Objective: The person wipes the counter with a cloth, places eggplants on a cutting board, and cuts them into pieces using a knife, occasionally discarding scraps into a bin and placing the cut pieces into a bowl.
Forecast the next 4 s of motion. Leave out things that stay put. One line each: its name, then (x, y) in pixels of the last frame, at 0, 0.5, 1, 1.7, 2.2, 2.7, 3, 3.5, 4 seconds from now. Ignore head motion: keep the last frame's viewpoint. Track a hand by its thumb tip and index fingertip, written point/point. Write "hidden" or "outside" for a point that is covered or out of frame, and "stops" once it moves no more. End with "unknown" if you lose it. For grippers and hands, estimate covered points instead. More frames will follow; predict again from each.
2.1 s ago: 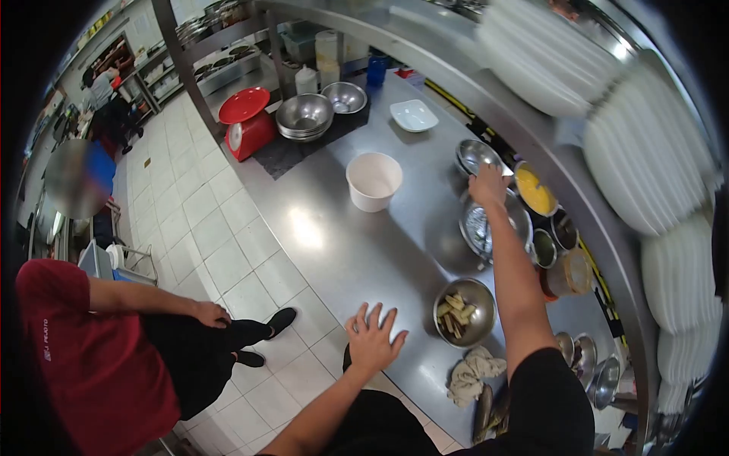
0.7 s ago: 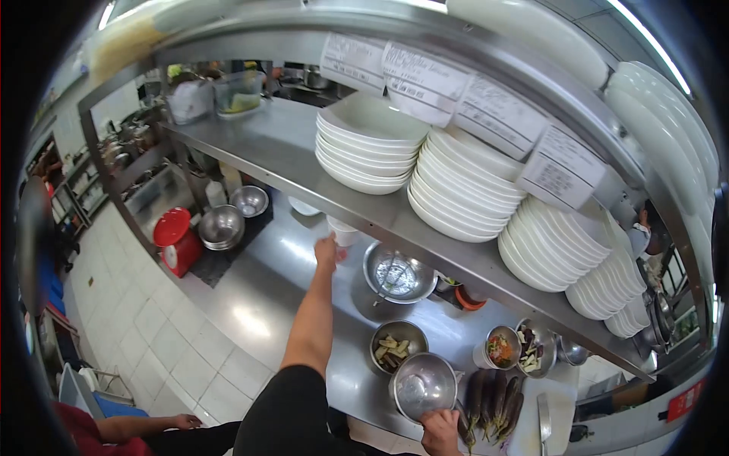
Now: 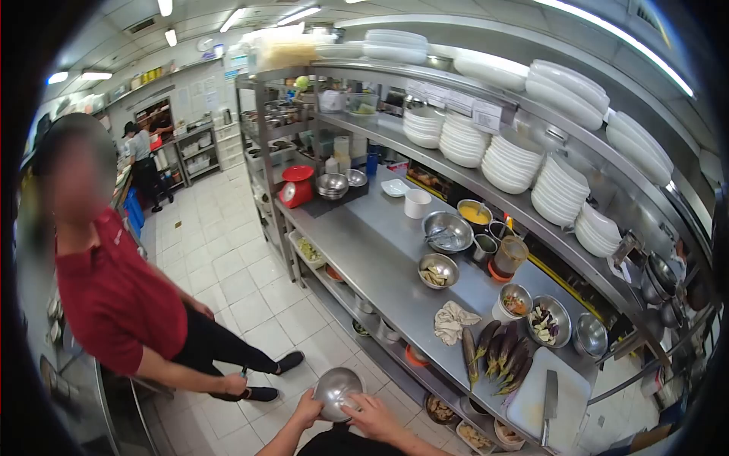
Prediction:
small steel bowl: (338, 392) (171, 442) hidden hidden hidden hidden hidden hidden hidden
steel cleaver: (550, 398) (550, 398) (550, 398) (550, 398) (550, 398) (550, 398) (559, 388) (590, 435) (581, 429)
long purple eggplant: (469, 355) (469, 355) (469, 355) (469, 355) (469, 355) (469, 355) (472, 342) (569, 396) (565, 409)
left hand: (323, 401)/(322, 387) outside/(163, 449) unknown
right hand: (355, 420)/(348, 407) outside outside outside outside (546, 429)/(555, 424) (557, 414)/(566, 407) (588, 447)/(589, 449) (581, 454)/(582, 453)

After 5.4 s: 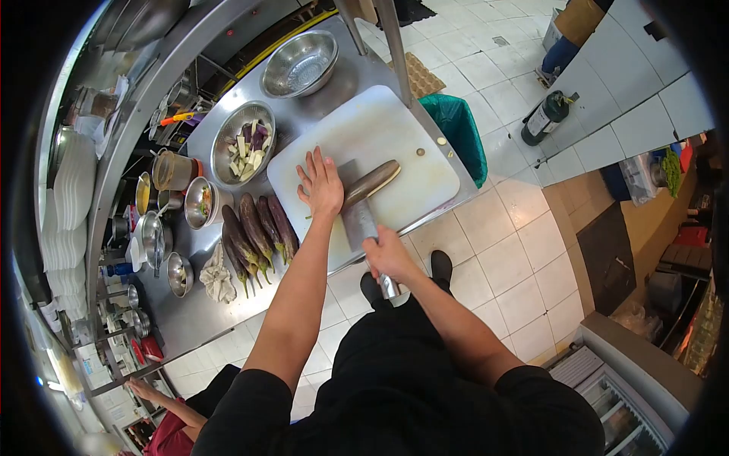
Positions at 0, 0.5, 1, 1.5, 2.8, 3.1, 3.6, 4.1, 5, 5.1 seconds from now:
steel cleaver: (357, 211) (439, 183) (433, 180) (392, 186) (384, 182) (353, 160) (336, 175) (329, 195) (430, 196) (408, 195)
long purple eggplant: (362, 188) (366, 193) (371, 202) (371, 194) (356, 191) (352, 189) (343, 191) (349, 175) (358, 173) (359, 177)
left hand: (330, 159)/(316, 149) (348, 177)/(339, 162) (392, 200)/(389, 188) (366, 198)/(365, 188) (370, 200)/(362, 182) (352, 209)/(343, 190) (330, 224)/(323, 209) (324, 223)/(318, 215) (398, 155)/(373, 133) (397, 169)/(372, 144)
right hand: (364, 240)/(369, 246) (460, 219)/(464, 221) (461, 215)/(459, 218) (413, 223)/(414, 228) (416, 231)/(420, 221) (390, 207)/(392, 198) (360, 216)/(368, 207) (359, 223)/(363, 216) (435, 227)/(437, 234) (410, 224)/(414, 228)

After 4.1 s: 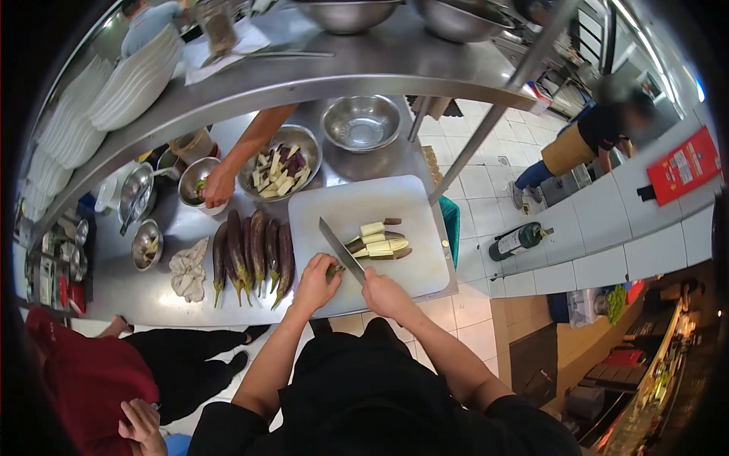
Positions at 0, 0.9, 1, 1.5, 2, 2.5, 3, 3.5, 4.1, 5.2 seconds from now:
steel cleaver: (342, 251) (428, 284) (409, 277) (349, 236) (383, 258) (334, 260) (333, 264) (421, 245) (437, 253) (384, 262)
long purple eggplant: (374, 244) (379, 245) (379, 249) (336, 188) (272, 166) hidden hidden hidden hidden hidden
long purple eggplant: (236, 245) (236, 245) (236, 245) (236, 245) (236, 245) (236, 245) (236, 238) (354, 261) (382, 265) (377, 257)
left hand: (338, 275)/(336, 266) (419, 245)/(405, 218) (414, 256)/(401, 227) (354, 187)/(339, 166) (329, 209)/(321, 202) (342, 212)/(326, 199) (238, 219)/(221, 210) (381, 269)/(390, 252) (416, 271)/(421, 261) (364, 227)/(346, 212)
right hand: (370, 288)/(374, 283) (426, 310)/(424, 316) (408, 302)/(408, 306) (343, 247)/(345, 251) (385, 285)/(386, 291) (336, 274)/(339, 280) (349, 292)/(352, 293) (421, 281)/(428, 281) (434, 290)/(435, 291) (378, 291)/(378, 298)

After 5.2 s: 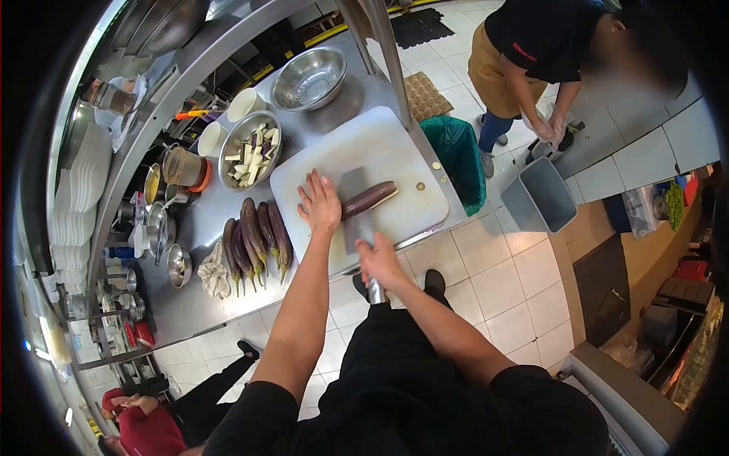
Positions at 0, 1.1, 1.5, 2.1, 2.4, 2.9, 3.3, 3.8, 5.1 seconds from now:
steel cleaver: (358, 207) (427, 214) (385, 202) (328, 225) (379, 224) (463, 173) (461, 169) (391, 172) (318, 212)
long purple eggplant: (360, 203) (367, 211) (362, 209) (352, 199) (345, 193) (347, 195) (348, 193) (348, 193) (338, 195)
left hand: (329, 178)/(315, 170) (384, 210)/(383, 198) (342, 217)/(342, 209) (328, 217)/(324, 210) (323, 214)/(321, 210) (342, 218)/(322, 209) (345, 218)/(323, 208) (353, 206)/(347, 185) (322, 225)/(321, 208)
right hand: (359, 240)/(364, 247) (430, 244)/(430, 248) (388, 233)/(393, 239) (332, 254)/(337, 258) (394, 248)/(401, 251) (478, 201)/(480, 202) (471, 195)/(473, 196) (423, 213)/(424, 203) (357, 257)/(358, 248)

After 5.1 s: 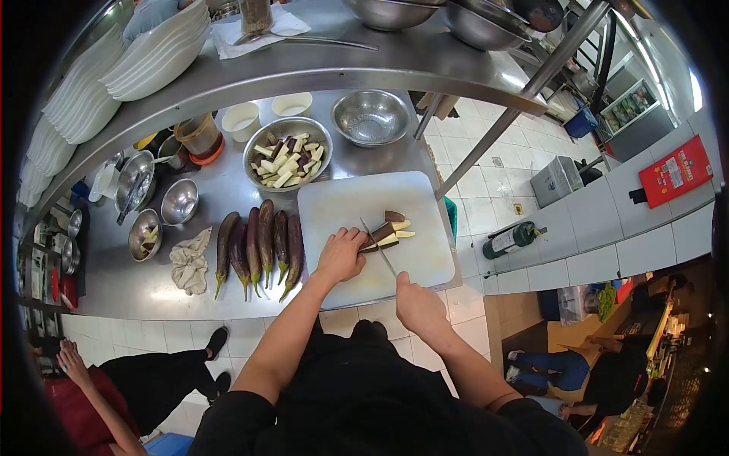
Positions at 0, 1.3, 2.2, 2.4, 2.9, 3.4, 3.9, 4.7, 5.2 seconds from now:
steel cleaver: (378, 247) (416, 248) (395, 263) (376, 217) (392, 258) (323, 213) (350, 268) (444, 276) (448, 254)
long purple eggplant: (376, 236) (376, 233) (375, 230) (362, 183) (281, 156) hidden hidden hidden hidden
long purple eggplant: (267, 236) (267, 236) (267, 236) (267, 236) (267, 236) (267, 236) (267, 237) (381, 260) (381, 262)
left hand: (359, 258)/(363, 242) (371, 254)/(365, 242) (410, 224)/(393, 204) (382, 176)/(362, 158) (352, 206)/(345, 190) (329, 172)/(321, 158) (271, 226)/(256, 211) (418, 264)/(421, 254) (417, 260)/(418, 253)
right hand: (406, 296)/(407, 289) (423, 281)/(424, 283) (394, 273)/(397, 278) (370, 233)/(372, 239) (387, 280)/(386, 289) (323, 242)/(326, 250) (357, 301)/(361, 302) (451, 320)/(453, 309) (448, 277)/(448, 279)

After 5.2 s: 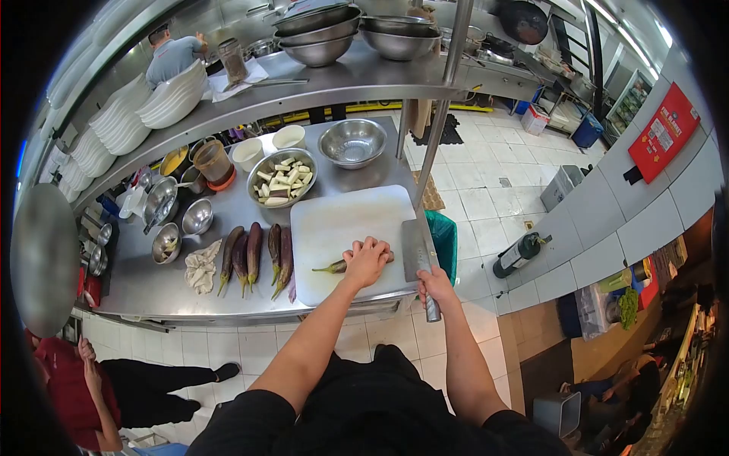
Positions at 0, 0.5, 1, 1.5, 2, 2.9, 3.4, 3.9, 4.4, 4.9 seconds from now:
steel cleaver: (416, 250) (414, 266) (412, 266) (401, 263) (368, 257) (426, 263) (402, 250) (374, 252) (348, 253) (400, 239)
long purple eggplant: (357, 262) (357, 264) (357, 261) (357, 259) (357, 258) (352, 251) stops
left hand: (386, 256)/(388, 251) (383, 259)/(386, 254) (384, 255)/(387, 251) (379, 250)/(384, 248) (349, 234)/(345, 222) (359, 254)/(361, 242) (366, 251)/(368, 245) (367, 250)/(369, 245) (328, 251)/(328, 246) (327, 249)/(326, 244)
right hand: (417, 272)/(419, 274) (418, 290)/(419, 290) (416, 285)/(418, 290) (403, 281)/(406, 289) (364, 275)/(369, 284) (430, 286)/(436, 290) (402, 267)/(405, 276) (372, 271)/(376, 277) (343, 271)/(348, 280) (394, 265)/(403, 269)

